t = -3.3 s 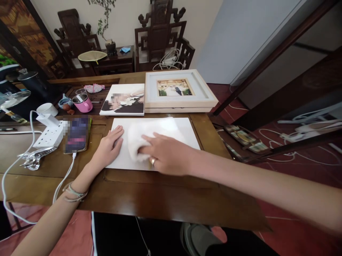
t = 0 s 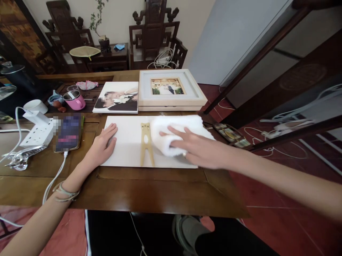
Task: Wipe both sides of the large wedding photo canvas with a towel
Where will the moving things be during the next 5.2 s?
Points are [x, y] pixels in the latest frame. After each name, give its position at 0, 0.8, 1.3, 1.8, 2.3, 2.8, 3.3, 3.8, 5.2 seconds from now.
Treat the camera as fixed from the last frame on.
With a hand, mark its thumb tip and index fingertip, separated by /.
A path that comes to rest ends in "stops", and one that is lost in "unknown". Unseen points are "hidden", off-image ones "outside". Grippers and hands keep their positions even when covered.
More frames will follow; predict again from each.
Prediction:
white fluffy towel: [179, 135] [179, 145] [165, 150] [158, 125] [160, 173] [139, 132] [143, 146] [131, 157] [177, 124]
left hand: [118, 138]/[121, 128] [117, 139]/[120, 128] [117, 139]/[120, 129] [117, 138]/[121, 129] [117, 138]/[121, 129] [115, 137]/[121, 128] [115, 137]/[121, 129] [104, 128]/[111, 121] [115, 138]/[119, 129]
right hand: [189, 153]/[170, 154] [190, 161]/[168, 158] [168, 175]/[148, 171] [155, 142]/[139, 135] [154, 200]/[136, 191] [133, 151]/[122, 146] [140, 167]/[125, 163] [124, 182]/[117, 179] [177, 131]/[164, 131]

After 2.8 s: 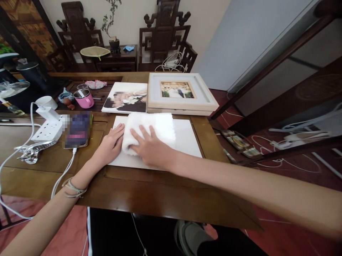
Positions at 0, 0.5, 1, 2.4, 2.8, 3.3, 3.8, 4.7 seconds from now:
white fluffy towel: [149, 133] [152, 148] [140, 158] [188, 128] [194, 158] [185, 128] [194, 159] [193, 152]
left hand: [124, 137]/[130, 128] [124, 137]/[129, 129] [115, 128]/[121, 121] [124, 138]/[128, 129] stops
right hand: [141, 151]/[130, 146] [148, 169]/[133, 163] [132, 182]/[124, 179] [188, 135]/[174, 134] [203, 184]/[182, 182] [194, 148]/[174, 145] [211, 184]/[185, 183] [205, 179]/[180, 174]

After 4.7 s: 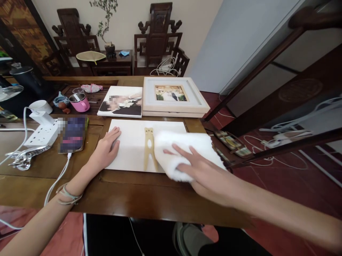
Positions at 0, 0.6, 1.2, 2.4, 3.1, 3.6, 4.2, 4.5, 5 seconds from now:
white fluffy towel: [187, 154] [175, 169] [163, 129] [158, 174] [149, 146] [149, 127] [144, 168] [151, 133] [147, 124]
left hand: [120, 141]/[123, 132] [118, 141]/[123, 132] [118, 141]/[123, 132] [118, 140]/[124, 132] [118, 141]/[124, 132] [119, 141]/[125, 132] [115, 136]/[119, 127] [121, 140]/[126, 134] [121, 142]/[125, 133]
right hand: [199, 180]/[175, 176] [178, 194]/[158, 190] [164, 147]/[146, 143] [150, 203]/[134, 193] [147, 171]/[131, 164] [144, 145]/[131, 138] [151, 189]/[135, 192] [152, 142]/[137, 144] [141, 130]/[132, 132]

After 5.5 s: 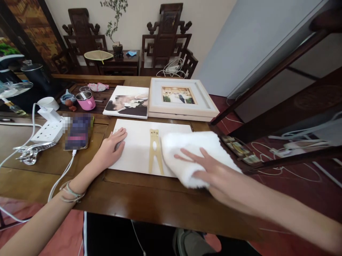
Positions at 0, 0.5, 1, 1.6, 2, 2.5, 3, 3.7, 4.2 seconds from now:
white fluffy towel: [197, 156] [184, 129] [202, 183] [185, 131] [201, 179] [171, 137] [167, 153] [160, 184] [152, 128]
right hand: [211, 181]/[191, 183] [189, 147]/[172, 146] [216, 212]/[194, 213] [190, 152]/[175, 150] [214, 212]/[188, 206] [166, 157]/[150, 150] [173, 180]/[148, 172] [150, 218]/[140, 209] [144, 148]/[133, 141]

